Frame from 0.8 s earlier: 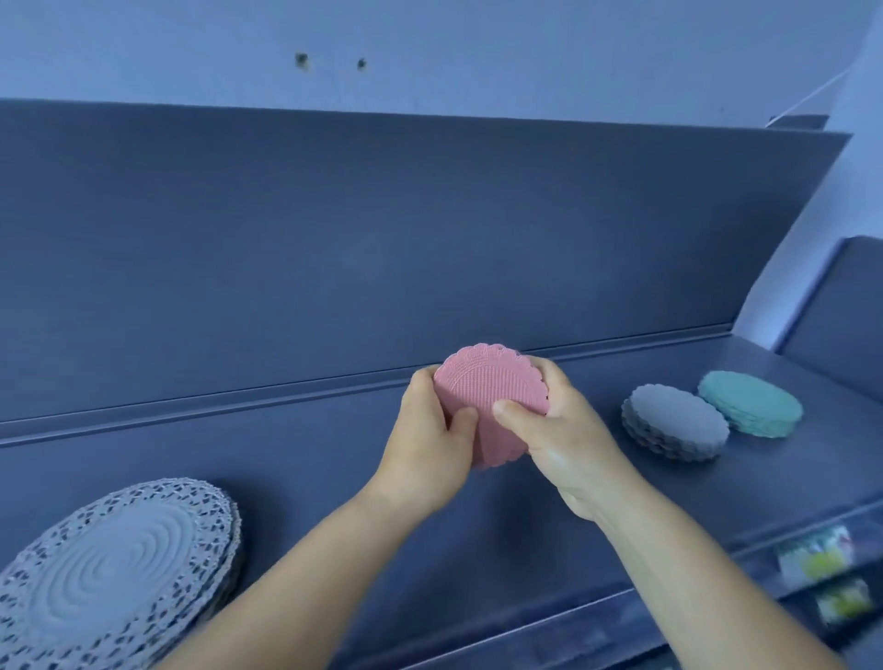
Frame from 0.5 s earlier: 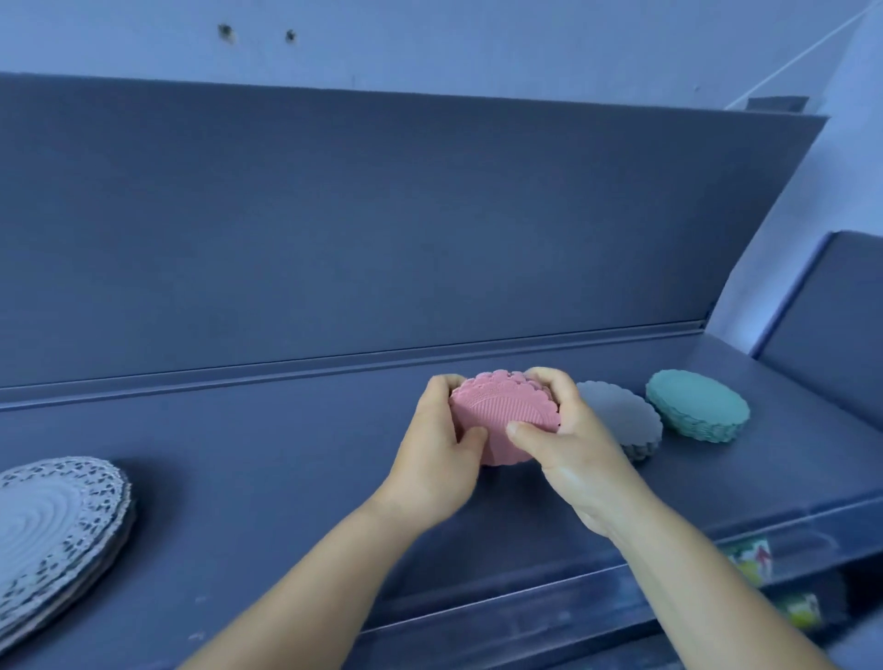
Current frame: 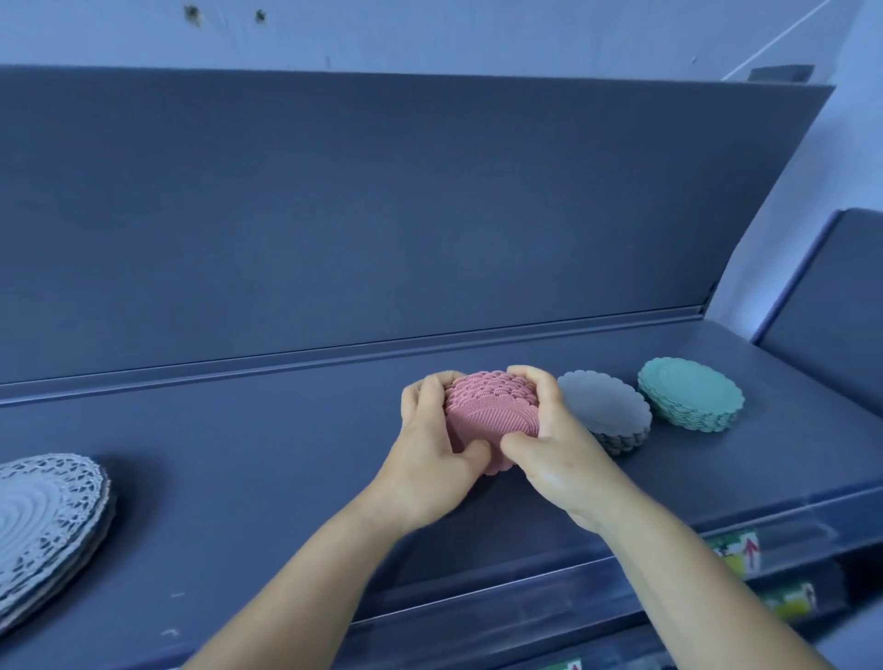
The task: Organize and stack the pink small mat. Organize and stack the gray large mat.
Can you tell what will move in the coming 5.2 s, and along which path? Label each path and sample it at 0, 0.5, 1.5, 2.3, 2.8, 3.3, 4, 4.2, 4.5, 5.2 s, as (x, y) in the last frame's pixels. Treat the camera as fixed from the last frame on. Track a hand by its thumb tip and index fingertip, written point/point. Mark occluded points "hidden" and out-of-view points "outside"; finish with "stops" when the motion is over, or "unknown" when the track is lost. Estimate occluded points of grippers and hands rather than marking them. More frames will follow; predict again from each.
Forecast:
stack of large gray lace mats: (30, 528) (30, 528) (30, 528) (30, 528) (30, 528) (32, 549) (19, 512) (10, 462) (88, 435) (127, 467)
left hand: (486, 442)/(482, 387) (455, 425)/(468, 386) (458, 401)/(449, 424) (288, 453)/(270, 420) outside outside outside outside outside outside
right hand: (506, 440)/(500, 362) (524, 423)/(512, 371) (502, 421)/(514, 413) (326, 465)/(335, 396) (3, 538)/(78, 451) outside/(107, 484) outside/(36, 452) outside (71, 477)/(55, 398) (144, 485)/(123, 423)

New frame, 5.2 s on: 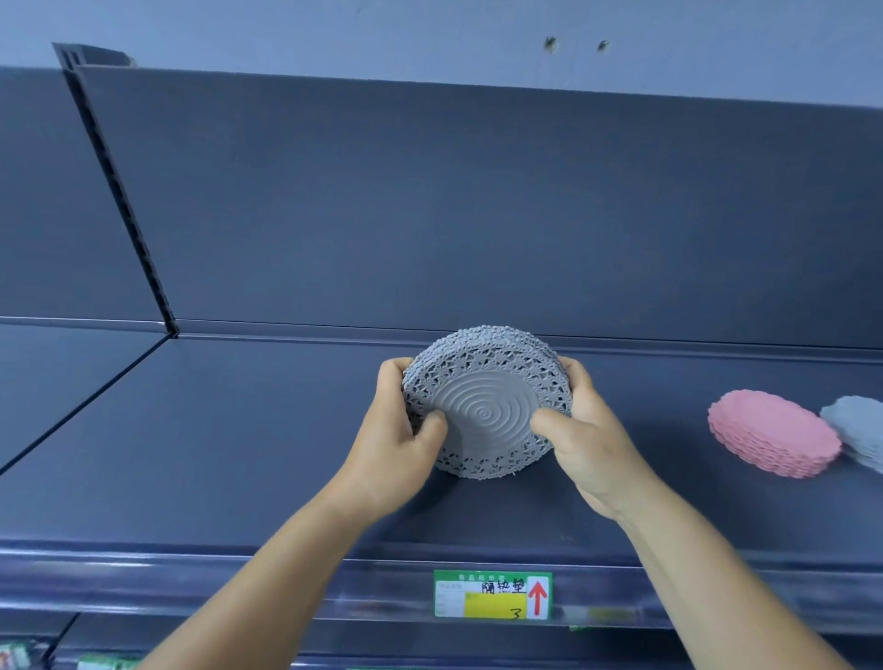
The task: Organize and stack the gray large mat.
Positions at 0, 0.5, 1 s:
stack of large gray lace mats: (487, 403) (490, 398) (491, 429)
left hand: (435, 405)/(435, 376) (446, 381)/(430, 355) (458, 400)/(427, 370)
right hand: (530, 418)/(520, 366) (542, 389)/(550, 358) (543, 409)/(555, 423)

